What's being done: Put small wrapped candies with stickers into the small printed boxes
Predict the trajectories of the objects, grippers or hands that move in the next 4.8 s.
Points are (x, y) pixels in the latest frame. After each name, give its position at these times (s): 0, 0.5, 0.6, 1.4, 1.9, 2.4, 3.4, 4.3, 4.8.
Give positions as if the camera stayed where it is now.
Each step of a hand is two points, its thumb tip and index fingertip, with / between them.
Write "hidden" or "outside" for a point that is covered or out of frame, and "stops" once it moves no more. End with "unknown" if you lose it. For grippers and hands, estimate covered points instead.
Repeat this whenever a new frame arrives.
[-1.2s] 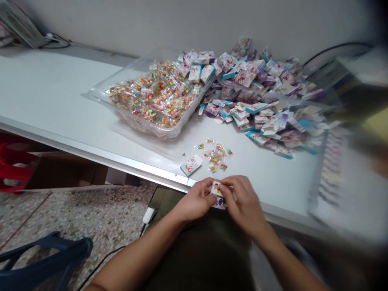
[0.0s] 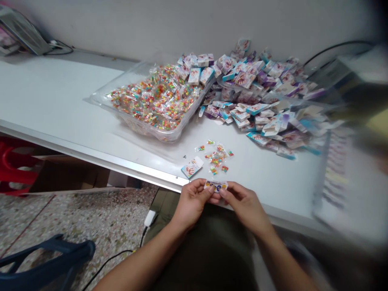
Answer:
small printed box: (192, 167) (196, 164) (200, 166) (209, 176) (202, 171) (203, 171) (208, 172) (199, 180) (200, 177)
colorful sticker sheet: (216, 187) (227, 175) (223, 176) (216, 172) hidden hidden hidden hidden hidden
small wrapped candy packet: hidden hidden hidden (209, 142) (211, 140) (213, 138) (207, 166) hidden hidden
left hand: (219, 187)/(215, 188) (206, 176)/(197, 161) (198, 175)/(197, 163) (209, 187)/(217, 175) (202, 178)/(205, 167) (204, 176)/(206, 166) (207, 176)/(209, 165) (201, 182)/(203, 173) (199, 174)/(198, 171)
right hand: (220, 188)/(216, 186) (231, 179)/(230, 181) (231, 177)/(230, 179) (215, 176)/(219, 176) (212, 139)/(210, 139) (212, 140)/(212, 139) (213, 167)/(212, 167) (203, 173)/(202, 176) (206, 175)/(203, 170)

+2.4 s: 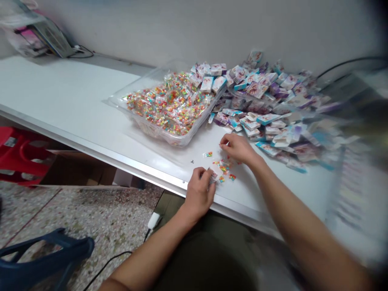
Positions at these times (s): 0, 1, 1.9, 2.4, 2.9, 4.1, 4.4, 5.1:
small printed box: (212, 178) (216, 179) (208, 186) (209, 184) (209, 178) (207, 181) (208, 181) hidden
small wrapped candy packet: (222, 145) (217, 173) hidden hidden hidden hidden hidden hidden
left hand: (212, 183)/(214, 172) (215, 183)/(218, 172) (210, 189)/(211, 179) (207, 180)/(206, 177) (208, 176)/(209, 172) (201, 182)/(210, 173) (203, 184)/(211, 172) (201, 180)/(204, 174)
right hand: (222, 146)/(221, 146) (223, 174)/(221, 175) (212, 180)/(210, 183) (215, 182)/(212, 177) (216, 178)/(210, 174) (220, 190)/(211, 175) (216, 185)/(208, 176) (210, 125)/(207, 121)

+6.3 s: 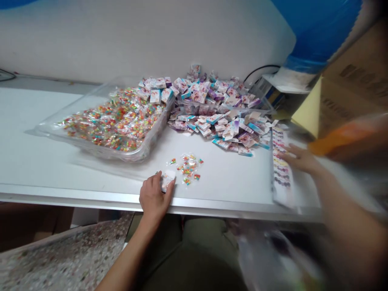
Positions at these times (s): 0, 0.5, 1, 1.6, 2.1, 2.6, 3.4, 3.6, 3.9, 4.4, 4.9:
small printed box: (168, 179) (166, 183) (166, 183) (166, 183) (166, 183) (166, 183) (166, 183) (166, 183) (166, 183) (176, 181) (184, 189)
colorful sticker sheet: (281, 162) (237, 192) (193, 218) (191, 222) (192, 213) (193, 212) (188, 206) (187, 202) (188, 199) (197, 175) (190, 186)
left hand: (172, 181)/(161, 173) (228, 198)/(223, 189) (201, 200)/(198, 201) (197, 206)/(194, 204) (195, 214)/(198, 205) (194, 208)/(195, 211) (186, 197)/(190, 206) (188, 200)/(188, 204) (184, 197)/(187, 203) (177, 190)/(178, 179) (184, 198)/(186, 182)
right hand: (278, 155)/(284, 153) (244, 184)/(243, 186) (202, 197)/(203, 198) (199, 195)/(199, 197) (197, 200)/(195, 201) (197, 200)/(195, 201) (193, 205)/(191, 208) (190, 198)/(195, 189) (193, 195)/(194, 195) (201, 175)/(204, 174) (193, 185)/(192, 181)

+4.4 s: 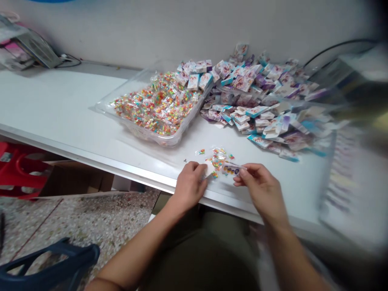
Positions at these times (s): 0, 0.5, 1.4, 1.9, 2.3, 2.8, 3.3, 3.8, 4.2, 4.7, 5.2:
small printed box: (206, 171) (215, 179) (209, 179) (210, 180) (210, 178) (207, 180) (203, 184) (204, 183) (200, 185) (202, 187) (205, 183)
colorful sticker sheet: (232, 169) (220, 178) hidden hidden hidden hidden hidden hidden hidden hidden hidden
small wrapped candy packet: (231, 156) (231, 156) (231, 157) (230, 161) (212, 173) (209, 175) hidden hidden hidden hidden hidden
left hand: (206, 179)/(208, 168) (213, 188)/(218, 173) (210, 184)/(211, 172) (210, 184)/(212, 172) (210, 183)/(212, 171) (210, 183)/(206, 167) (206, 187)/(205, 177) (207, 188)/(205, 179) (205, 189)/(200, 177) (201, 185)/(203, 186) (203, 182)/(201, 178)
right hand: (238, 170)/(239, 169) (225, 177)/(223, 173) (232, 158)/(234, 157) (229, 160)/(232, 160) (217, 176)/(215, 175) (217, 177)/(212, 175) (214, 186)/(203, 180) (214, 184)/(210, 178) (207, 181)/(204, 181) (204, 182)/(203, 183) (208, 185)/(205, 180)

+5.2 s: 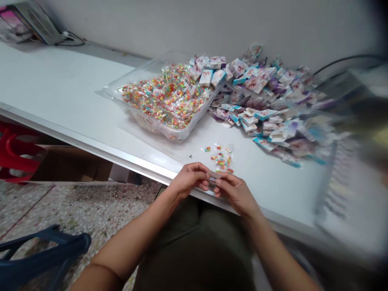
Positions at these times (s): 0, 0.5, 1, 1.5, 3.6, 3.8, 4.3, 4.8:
bunch of small printed boxes: (210, 64) (210, 64) (210, 64) (210, 64) (210, 64) (210, 64) (210, 64) (206, 56)
left hand: (211, 178)/(209, 174) (213, 179)/(210, 176) (211, 178)/(210, 174) (212, 173)/(209, 173) (205, 174)/(210, 172) stops
right hand: (215, 181)/(211, 176) (216, 178)/(217, 182) (216, 177)/(213, 177) (220, 182)/(210, 177) (208, 112)/(211, 104) (214, 120)/(216, 116) (217, 59)/(218, 53) (206, 50)/(208, 44)

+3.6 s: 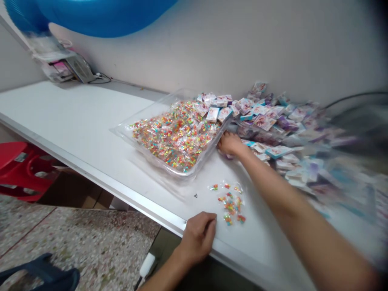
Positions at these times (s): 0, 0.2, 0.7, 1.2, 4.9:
right hand: (217, 145)/(220, 136) (223, 156)/(225, 150) (225, 99)/(226, 93) (215, 92)/(216, 86) (220, 99)/(215, 91)

